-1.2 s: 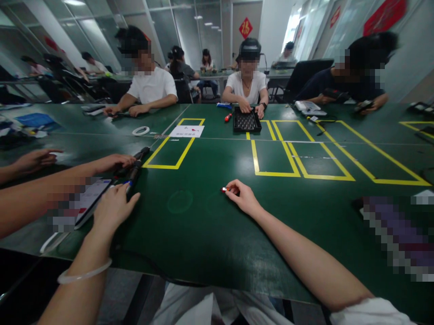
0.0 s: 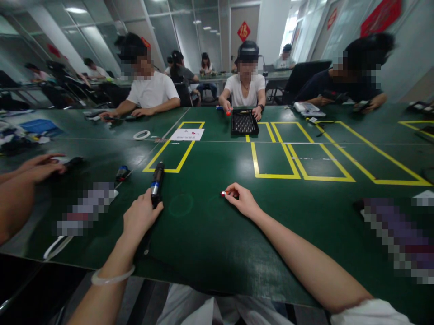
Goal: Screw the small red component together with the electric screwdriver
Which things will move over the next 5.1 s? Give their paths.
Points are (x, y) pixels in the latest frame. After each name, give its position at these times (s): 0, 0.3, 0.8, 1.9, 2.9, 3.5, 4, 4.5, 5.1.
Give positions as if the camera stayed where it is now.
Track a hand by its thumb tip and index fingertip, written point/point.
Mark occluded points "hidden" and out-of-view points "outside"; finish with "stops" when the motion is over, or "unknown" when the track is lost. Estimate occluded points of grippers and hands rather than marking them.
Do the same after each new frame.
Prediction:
black and blue electric screwdriver: (156, 190) (180, 188) (205, 188) (220, 188) (149, 185) (133, 186) (131, 189) stops
small red component: (223, 194) (223, 194) (222, 196) (219, 204) hidden hidden hidden (223, 196) (223, 194)
left hand: (163, 200)/(154, 191) (182, 200)/(176, 186) (206, 205)/(201, 187) (223, 209)/(219, 188) (153, 198)/(145, 187) (134, 198)/(126, 200) (205, 191)/(209, 188) (222, 199)/(224, 191) (222, 199)/(225, 192)
right hand: (226, 196)/(226, 194) (226, 196)/(226, 194) (226, 198)/(225, 196) (224, 205)/(223, 205) (225, 203)/(223, 202) (225, 202)/(223, 204) (226, 202)/(222, 198) (225, 200)/(225, 197) (226, 198)/(224, 194)

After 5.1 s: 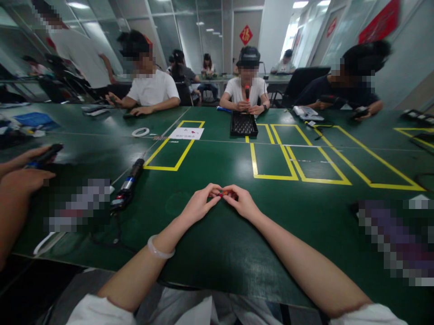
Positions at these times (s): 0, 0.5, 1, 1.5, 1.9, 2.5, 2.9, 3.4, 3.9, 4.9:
black and blue electric screwdriver: (128, 184) (128, 184) (128, 184) (131, 182) (156, 180) (197, 177) (221, 180) (221, 180) (220, 180) (132, 183)
left hand: (220, 198)/(223, 191) (220, 197)/(221, 194) (216, 192)/(218, 192) (138, 194)/(127, 185) unknown
right hand: (224, 197)/(222, 193) (224, 199)/(223, 191) (224, 198)/(224, 194) (224, 198)/(224, 196) (223, 199)/(224, 196) (226, 197)/(226, 195) (228, 196)/(228, 194) (226, 199)/(224, 197) (229, 200)/(221, 197) (224, 202)/(219, 203)

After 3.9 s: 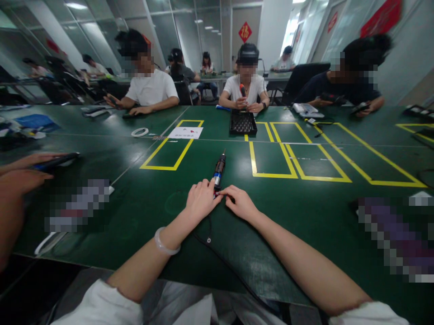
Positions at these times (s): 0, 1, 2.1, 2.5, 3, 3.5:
black and blue electric screwdriver: (217, 179) (130, 183) (124, 183) stops
left hand: (221, 194)/(215, 182) (134, 196)/(126, 189) (170, 184)/(170, 182) (224, 192)/(225, 186) (221, 197)/(222, 190) (221, 195)/(222, 190)

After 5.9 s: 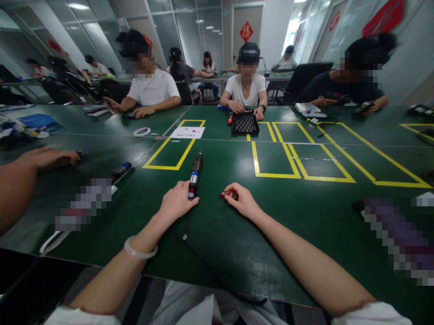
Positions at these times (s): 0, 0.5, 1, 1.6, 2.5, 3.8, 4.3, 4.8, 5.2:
black and blue electric screwdriver: (195, 178) (224, 179) (224, 179) (206, 180) (136, 179) stops
left hand: (198, 197)/(191, 184) (225, 199)/(221, 181) (227, 196)/(222, 181) (206, 196)/(204, 179) (138, 193)/(130, 187) (222, 192)/(224, 190) (223, 200)/(222, 195) stops

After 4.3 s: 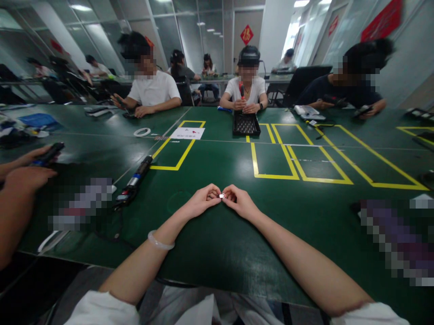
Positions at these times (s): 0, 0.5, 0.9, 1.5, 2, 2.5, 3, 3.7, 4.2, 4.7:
black and blue electric screwdriver: (134, 181) (134, 181) (134, 181) (134, 181) (134, 181) (134, 181) (165, 179) (210, 178) (223, 180) (221, 179)
left hand: (222, 201)/(221, 195) (222, 198)/(221, 195) (223, 200)/(223, 195) (222, 198)/(223, 194) (220, 196)/(222, 192) (155, 191)/(148, 180) unknown

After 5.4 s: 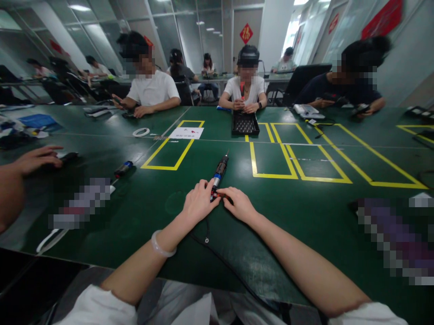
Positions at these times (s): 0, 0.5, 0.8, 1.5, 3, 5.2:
black and blue electric screwdriver: (217, 179) (169, 183) (136, 183) (132, 181) (132, 181) hidden
left hand: (219, 197)/(215, 181) (170, 199)/(165, 185) (138, 197)/(130, 186) (143, 184)/(140, 183) (219, 194)/(222, 188) unknown

